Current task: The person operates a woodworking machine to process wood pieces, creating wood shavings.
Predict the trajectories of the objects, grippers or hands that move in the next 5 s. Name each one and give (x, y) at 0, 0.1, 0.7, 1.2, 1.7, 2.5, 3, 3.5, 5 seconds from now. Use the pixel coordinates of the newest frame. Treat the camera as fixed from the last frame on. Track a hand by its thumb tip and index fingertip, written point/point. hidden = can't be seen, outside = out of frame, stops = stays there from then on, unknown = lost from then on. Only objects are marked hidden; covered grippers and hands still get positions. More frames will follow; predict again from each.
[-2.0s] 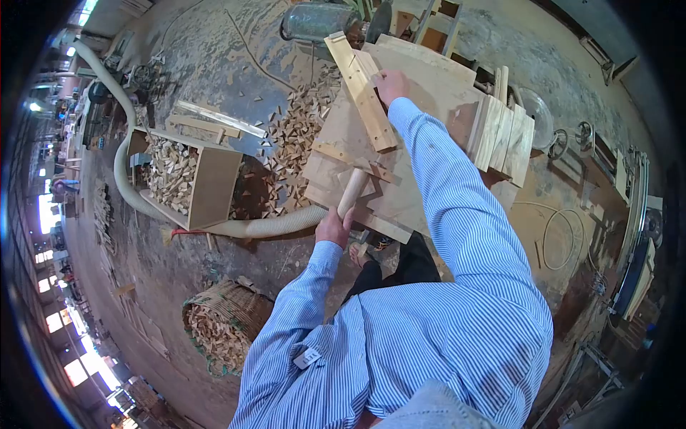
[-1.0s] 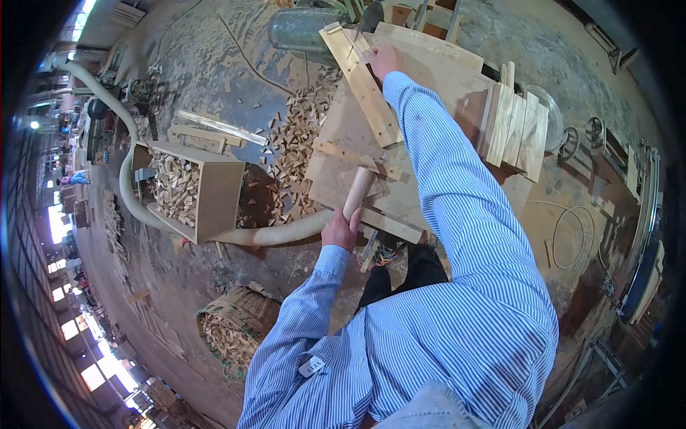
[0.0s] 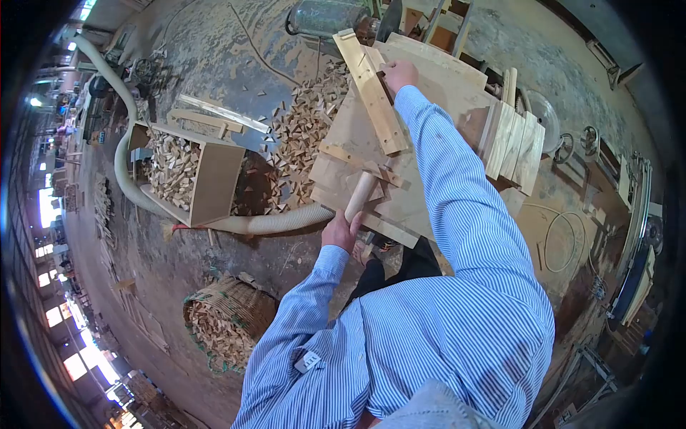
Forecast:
sliding wooden saw table with handle: (422, 138) (421, 140) (426, 131) (434, 115) (416, 128) (378, 147) (388, 158) (415, 146) (415, 139)
short pale wood strip: (376, 59) (374, 58) (376, 46) (384, 34) (385, 52) hidden hidden hidden hidden
left hand: (360, 214)/(344, 219) (359, 217)/(344, 222) (364, 206)/(348, 214) (374, 185)/(357, 192) (367, 194)/(351, 200) (346, 210)/(337, 215) (346, 221)/(337, 221) (346, 208)/(334, 213) (349, 211)/(334, 216)
right hand: (380, 66)/(384, 70) (376, 63)/(380, 67) (378, 48)/(382, 54) (386, 36)/(390, 38) (377, 58)/(392, 55) (386, 116)/(384, 115) (282, 214)/(280, 199) (494, 186)/(510, 177) (402, 109)/(410, 106)

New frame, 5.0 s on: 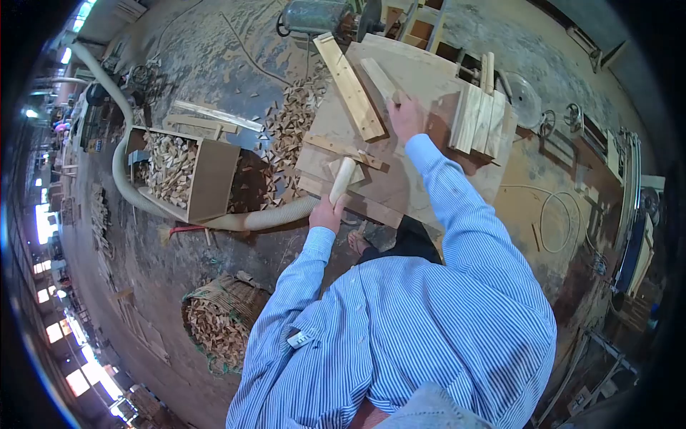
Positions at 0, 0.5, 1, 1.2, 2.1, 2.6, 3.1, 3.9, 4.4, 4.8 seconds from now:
sliding wooden saw table with handle: (402, 129) (399, 123) (401, 118) (405, 111) (415, 95) (404, 113) (403, 112) (414, 90) (410, 102) (402, 110)
short pale wood strip: (381, 82) (356, 65) (356, 55) (359, 49) (377, 36) (362, 56) (356, 51) (370, 30) (368, 50) (354, 45)
left hand: (344, 196)/(330, 202) (344, 196)/(330, 203) (346, 188)/(333, 196) (350, 180)/(335, 188) (359, 157)/(343, 164) (348, 184)/(333, 190) (348, 182)/(334, 190) (359, 152)/(344, 160) (352, 170)/(337, 177) (348, 182)/(333, 190)
right hand: (389, 101)/(396, 98) (364, 74)/(366, 75) (362, 65)/(366, 63) (365, 58)/(368, 58) (384, 48)/(387, 46) (369, 67)/(371, 69) (363, 56)/(365, 57) (374, 36)/(375, 34) (374, 59)/(378, 59) (357, 51)/(362, 51)

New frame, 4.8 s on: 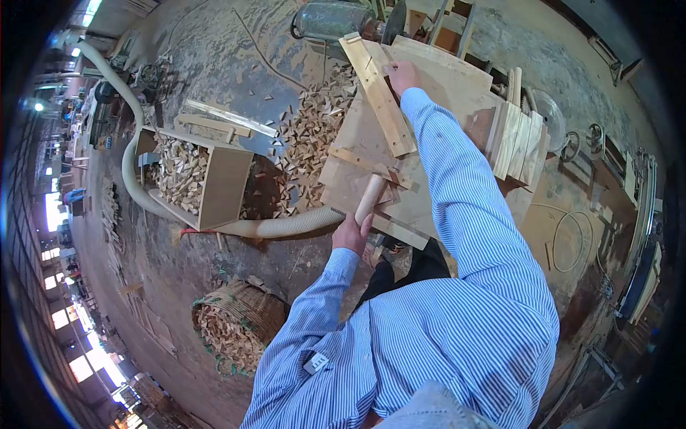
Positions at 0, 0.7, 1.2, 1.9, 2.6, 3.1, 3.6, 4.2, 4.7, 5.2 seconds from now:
sliding wooden saw table with handle: (432, 139) (442, 123) (444, 118) (433, 143) (438, 132) (442, 118) (427, 132) (413, 153) (407, 175) (412, 177)
short pale wood strip: (381, 60) (390, 45) (404, 43) (380, 62) (382, 48) (390, 37) (392, 55) hidden hidden hidden
left hand: (371, 216)/(355, 222) (380, 194)/(364, 200) (382, 188)/(365, 194) (370, 220)/(354, 226) (376, 207)/(360, 211) (383, 188)/(366, 194) (380, 199)/(364, 203) (368, 220)/(355, 225) (361, 236)/(351, 233) (362, 236)/(361, 231)
right hand: (384, 67)/(389, 66) (391, 50)/(395, 51) (408, 50)/(412, 44) (386, 66)/(390, 69) (387, 50)/(391, 54) (393, 39)/(398, 42) (385, 57)/(402, 56) (358, 98)/(363, 81) (321, 240)/(318, 209) (428, 260)/(441, 238)

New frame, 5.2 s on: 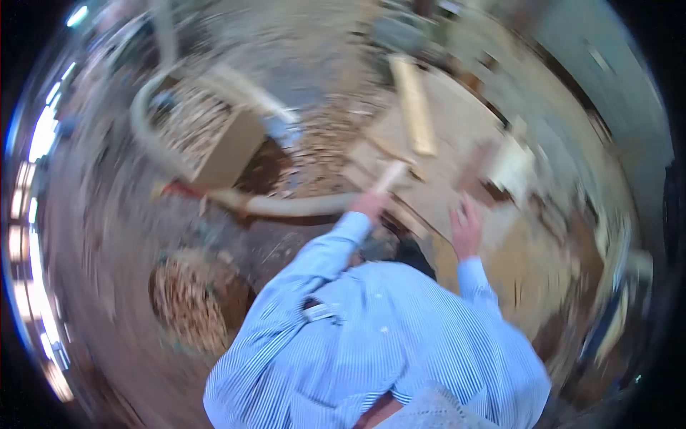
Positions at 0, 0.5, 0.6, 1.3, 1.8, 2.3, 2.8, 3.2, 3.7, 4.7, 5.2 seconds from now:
sliding wooden saw table with handle: (437, 161) (455, 164) (455, 165) (453, 162) (449, 152) (447, 151) (456, 140) (466, 128) (466, 134) (459, 138) (468, 129)
short pale wood strip: hidden (533, 170) (533, 170) (488, 140) (434, 104) (425, 88) (432, 78) (444, 69) (448, 75) (432, 74) (443, 68)
left hand: (384, 201)/(381, 200) (391, 196)/(371, 198) (391, 195)/(371, 197) (387, 197)/(370, 198) (388, 196)/(370, 199) (388, 195)/(370, 199) (399, 180)/(382, 184) (412, 162)/(396, 165) (408, 170)/(390, 172) (402, 177)/(384, 181) (413, 161)/(397, 164)
right hand: (452, 211)/(464, 195) (510, 188)/(528, 179) (496, 188)/(513, 172) (493, 160)/(500, 154) (434, 122)/(440, 112) (428, 99)/(431, 96) (437, 87)/(439, 86) (447, 76)/(449, 75) (454, 87)/(458, 87) (438, 81)/(439, 81) (447, 74)/(446, 77)

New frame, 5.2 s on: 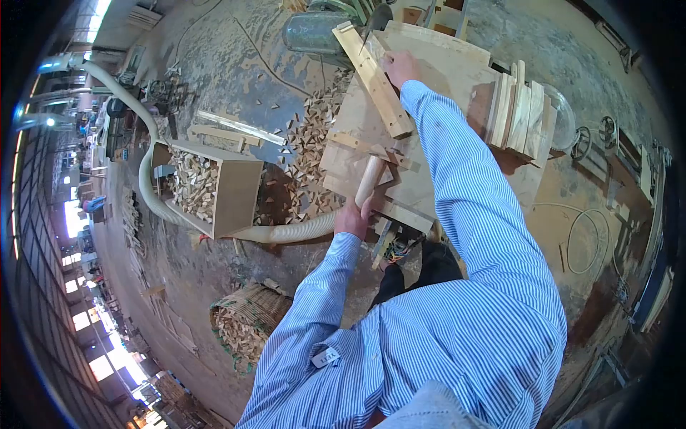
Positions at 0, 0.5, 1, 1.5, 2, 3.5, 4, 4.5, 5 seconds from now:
sliding wooden saw table with handle: (434, 124) (427, 137) (418, 150) (425, 139) (432, 119) (417, 148) (428, 120) (421, 126) (396, 160)
short pale wood strip: (377, 50) (379, 72) (361, 71) (368, 58) (378, 44) (361, 62) (374, 40) (379, 54) hidden
left hand: (369, 199)/(356, 204) (363, 215)/(349, 219) (357, 231)/(345, 234) (363, 218)/(351, 220) (372, 195)/(357, 201) (358, 228)/(346, 232) (371, 199)/(358, 206) (369, 204)/(356, 209) (357, 228)/(347, 231)
right hand: (383, 59)/(386, 62) (387, 82)/(393, 76) (365, 79)/(371, 78) (372, 66)/(377, 66) (379, 50)/(385, 48) (366, 65)/(372, 70) (376, 41)/(381, 45) (381, 58)/(392, 56) (439, 107)/(438, 102)

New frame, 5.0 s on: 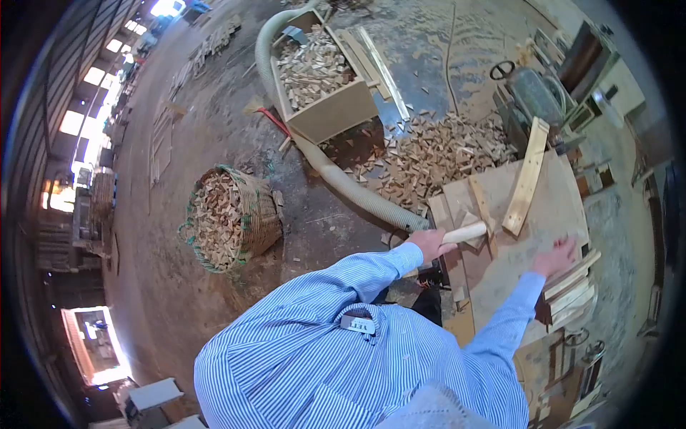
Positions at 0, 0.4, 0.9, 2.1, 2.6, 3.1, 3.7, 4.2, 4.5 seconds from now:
sliding wooden saw table with handle: (522, 236) (506, 244) (479, 252) (495, 269) (496, 269) (489, 269) (478, 267) (479, 257) (496, 268)
left hand: (454, 247)/(438, 239) (436, 251)/(423, 244) (420, 256)/(409, 247) (373, 265)/(368, 254) (373, 266)/(368, 254) (374, 268)/(368, 257) stops
right hand: (572, 239)/(571, 234) (403, 151)/(409, 132) (449, 294)/(466, 285) (450, 315)/(468, 305) (450, 315)/(467, 305) (450, 312)/(466, 303) stops

